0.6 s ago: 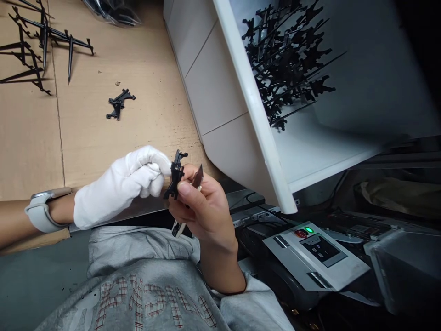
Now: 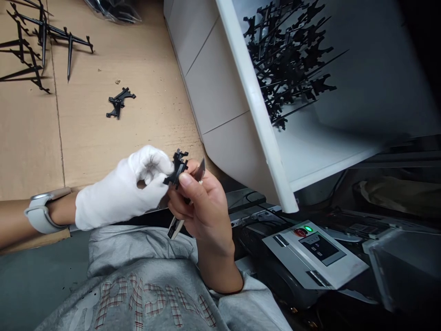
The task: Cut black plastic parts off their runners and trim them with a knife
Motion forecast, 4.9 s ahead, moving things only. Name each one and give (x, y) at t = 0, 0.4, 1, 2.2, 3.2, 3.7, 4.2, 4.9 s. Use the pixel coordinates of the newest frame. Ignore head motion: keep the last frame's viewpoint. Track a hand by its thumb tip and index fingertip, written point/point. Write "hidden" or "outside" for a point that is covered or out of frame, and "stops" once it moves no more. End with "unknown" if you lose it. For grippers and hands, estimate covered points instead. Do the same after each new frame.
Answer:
black plastic forked part: (176, 172) (177, 169) (174, 166) (121, 108) stops
black plastic forked part: (182, 154) (182, 154) (182, 154) (174, 162) (174, 178) (180, 201) (170, 161) (168, 167)
small trimming knife: (189, 195) (184, 196) (177, 199) (197, 167) (215, 190) (216, 192) (174, 183) (174, 181)
left hand: (167, 181)/(161, 176) (172, 180)/(159, 172) (163, 172)/(161, 172) unknown
right hand: (173, 169)/(186, 184) (174, 166)/(184, 183) (166, 166)/(177, 180) (170, 163)/(180, 159) (166, 185)/(175, 177) (180, 198)/(175, 192) (165, 188)/(173, 149) (167, 188)/(176, 159)

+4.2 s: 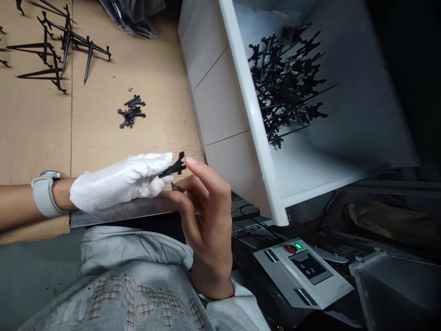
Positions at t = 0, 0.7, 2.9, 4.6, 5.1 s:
left hand: (158, 181)/(173, 175) (179, 169)/(154, 190) unknown
right hand: (169, 192)/(181, 157) (170, 193)/(184, 167) (169, 193)/(179, 180) stops

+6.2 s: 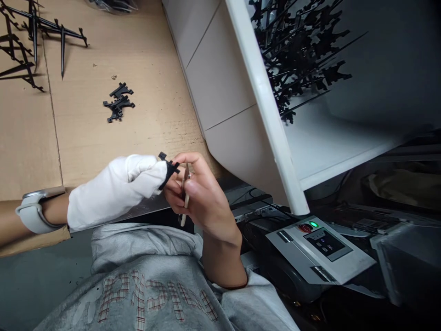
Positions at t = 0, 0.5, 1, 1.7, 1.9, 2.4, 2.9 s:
black plastic forked part: (169, 170) (166, 174) stops
small trimming knife: (186, 191) (173, 189) stops
left hand: (168, 177)/(148, 188) (165, 193)/(164, 198) (165, 188)/(154, 200) (157, 186)/(148, 196) (157, 189)/(145, 196) (164, 186)/(148, 194) (177, 179)/(146, 193)
right hand: (173, 180)/(175, 168) (164, 195)/(178, 165) (163, 196)/(171, 170) (161, 196)/(170, 180) (160, 194)/(167, 179) (160, 195)/(169, 177) (159, 194)/(170, 175)

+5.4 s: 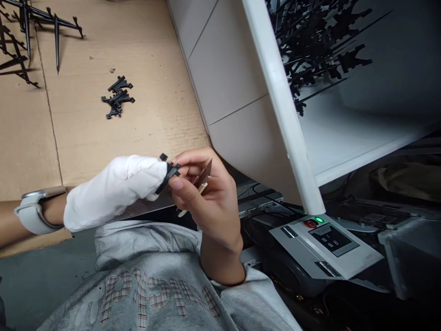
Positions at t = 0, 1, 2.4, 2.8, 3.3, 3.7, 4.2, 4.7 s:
black plastic forked part: (169, 173) (176, 176) (169, 214) (170, 215) (171, 217) (170, 219) (169, 225) (172, 222)
small trimming knife: (200, 184) (210, 181) (183, 197) (186, 199) (189, 198) (188, 200) (189, 187) (188, 204)
left hand: (166, 183)/(150, 192) (177, 185)/(159, 195) (177, 194)/(155, 211) (190, 197)/(161, 211) (180, 205)/(165, 207) (175, 202)/(166, 210) (178, 201)/(167, 218) (199, 201)/(166, 218)
right hand: (157, 179)/(170, 165) (176, 162)/(185, 167) (175, 204)/(169, 201) (181, 204)/(176, 200) (176, 203)/(182, 195) (179, 207)/(177, 203) (180, 194)/(178, 185) (182, 211)/(178, 208)

